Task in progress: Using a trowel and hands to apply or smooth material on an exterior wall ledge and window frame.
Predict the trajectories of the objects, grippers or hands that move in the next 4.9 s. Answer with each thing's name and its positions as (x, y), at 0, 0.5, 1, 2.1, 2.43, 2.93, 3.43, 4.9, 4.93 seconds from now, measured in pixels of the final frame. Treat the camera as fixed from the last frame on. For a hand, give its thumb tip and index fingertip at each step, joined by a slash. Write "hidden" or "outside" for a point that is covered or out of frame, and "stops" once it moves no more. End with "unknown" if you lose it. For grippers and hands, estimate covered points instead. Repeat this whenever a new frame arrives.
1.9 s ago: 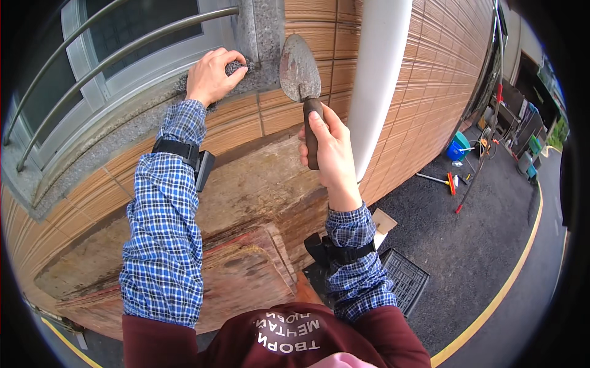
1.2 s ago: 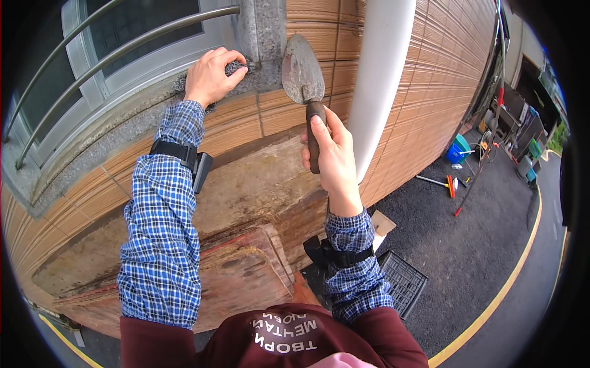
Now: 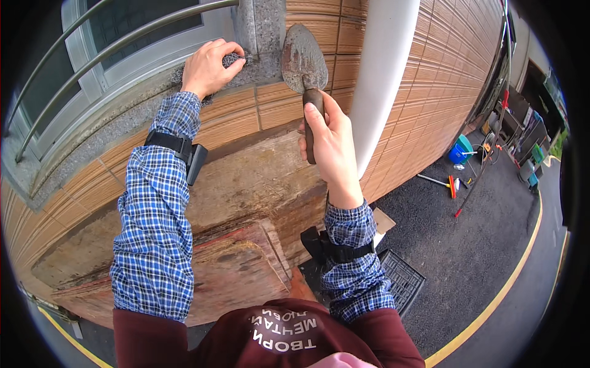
metal trowel with dark handle: (308, 83) (329, 140) (341, 153) (336, 172) (344, 179) (358, 185) (356, 189) (359, 208) (360, 209)
steel wool scrubber: (228, 62) (256, 36) (249, 24) (256, 29) (303, 17) (299, 24) (288, 7) outside outside
left hand: (241, 60)/(238, 55) (287, 34)/(286, 25) (297, 26)/(299, 23) (305, 32)/(305, 30) (343, 24)/(344, 24) (344, 30)/(344, 28) (341, 9)/(337, 6) (350, 7)/(347, 4) (351, 7)/(347, 5)
right hand: (308, 106)/(309, 94) (333, 179)/(336, 158) (343, 193)/(346, 173) (337, 208)/(340, 189) (343, 215)/(346, 197) (356, 221)/(360, 205) (355, 224)/(358, 209) (356, 240)/(360, 226) (357, 240)/(361, 227)

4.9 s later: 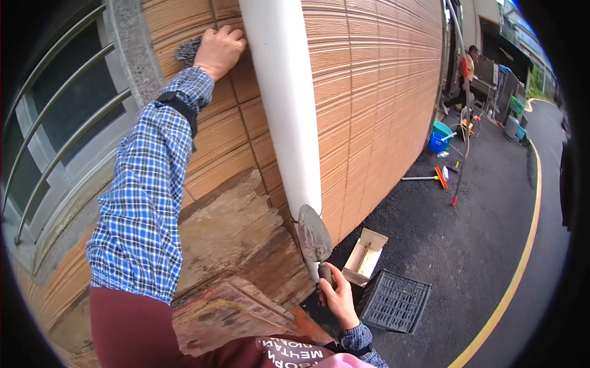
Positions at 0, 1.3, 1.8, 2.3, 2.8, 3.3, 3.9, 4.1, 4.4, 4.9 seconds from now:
metal trowel with dark handle: (317, 248) (384, 340) outside outside hidden hidden hidden hidden hidden hidden
steel wool scrubber: (190, 51) (185, 44) (183, 45) (181, 45) (165, 73) (168, 43) (174, 42) (175, 41) (172, 44) (187, 49)
right hand: (321, 281)/(325, 266) (378, 347)/(378, 345) outside outside (414, 345)/(411, 347) (402, 335)/(401, 338) (396, 343)/(396, 346) (396, 345)/(396, 348) stops

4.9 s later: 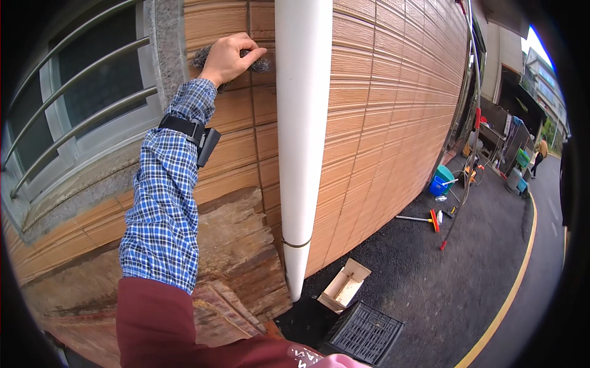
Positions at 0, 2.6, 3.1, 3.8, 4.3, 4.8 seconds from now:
steel wool scrubber: (226, 60) hidden hidden (215, 56) (207, 59) (210, 57)

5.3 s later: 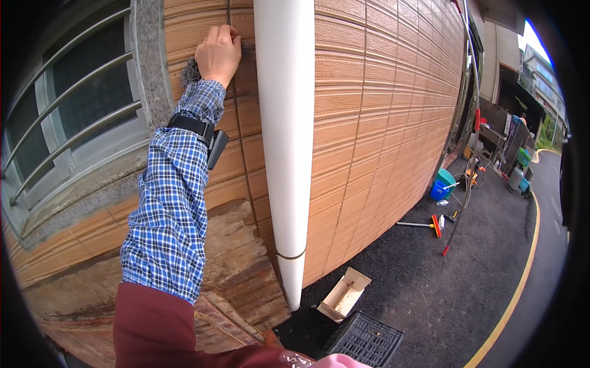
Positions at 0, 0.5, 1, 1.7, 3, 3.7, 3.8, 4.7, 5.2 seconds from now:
steel wool scrubber: (193, 72) (192, 69) (193, 68) (193, 68) (191, 68) (190, 68) (191, 66) (184, 71) (178, 87)
left hand: (237, 35)/(231, 34) (238, 35)/(233, 33) (235, 34)/(229, 34) (237, 33)/(232, 33) (233, 32)/(226, 33) (234, 32)/(225, 33) (234, 32)/(225, 32) (223, 33)/(221, 31) (232, 69)/(229, 66)

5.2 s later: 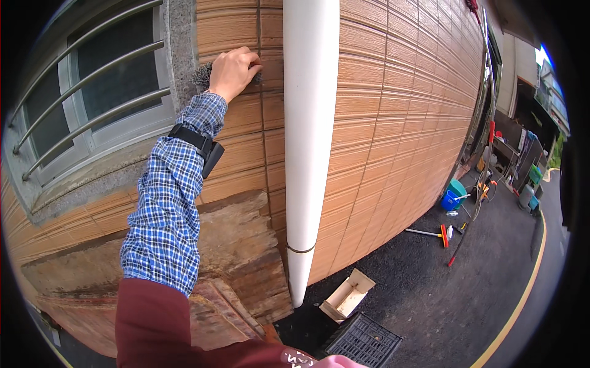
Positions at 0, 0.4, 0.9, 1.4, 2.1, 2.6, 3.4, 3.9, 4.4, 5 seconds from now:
steel wool scrubber: (206, 76) (224, 75) (228, 76) (239, 78) (242, 79) (240, 80) (232, 76) (239, 75) (228, 79) (240, 74)
left hand: (261, 63)/(257, 59) (278, 63)/(276, 57) (277, 58)/(273, 57) (284, 68)/(282, 56) (280, 65)/(281, 54) (286, 62)/(286, 53) (275, 53)/(277, 47) (279, 59)/(282, 53) (277, 69)/(280, 54) (281, 61)/(289, 48)
right hand: outside outside outside outside outside outside outside outside outside outside/(364, 367)

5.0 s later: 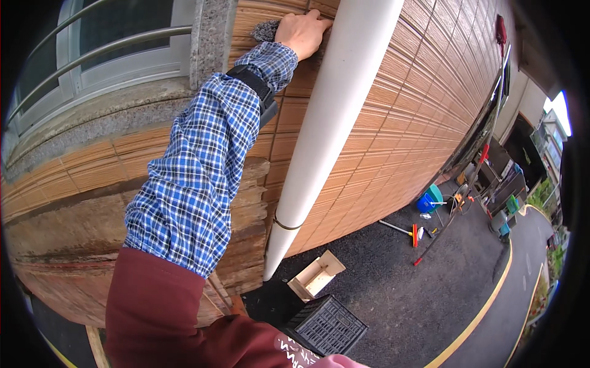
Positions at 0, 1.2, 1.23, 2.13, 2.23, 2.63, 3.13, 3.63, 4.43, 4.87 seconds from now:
steel wool scrubber: (266, 32) (270, 32) (269, 32) (259, 35) (258, 34) (262, 34) (266, 34) (267, 32) (245, 33) (240, 34)
left hand: (316, 31)/(328, 20) (324, 30)/(326, 24) (325, 31)/(327, 25) (310, 29)/(310, 26) (314, 35)/(312, 30) (320, 35)/(322, 26) (320, 34)/(325, 23) (317, 26)/(318, 26) (304, 29)/(307, 20) (286, 20)/(294, 10)
right hand: (325, 351)/(329, 350) (315, 364)/(319, 364) (315, 364)/(319, 365) (317, 356)/(321, 356) (319, 354)/(323, 354) (322, 349)/(326, 350) (325, 347)/(328, 348) (326, 347)/(329, 348) outside outside

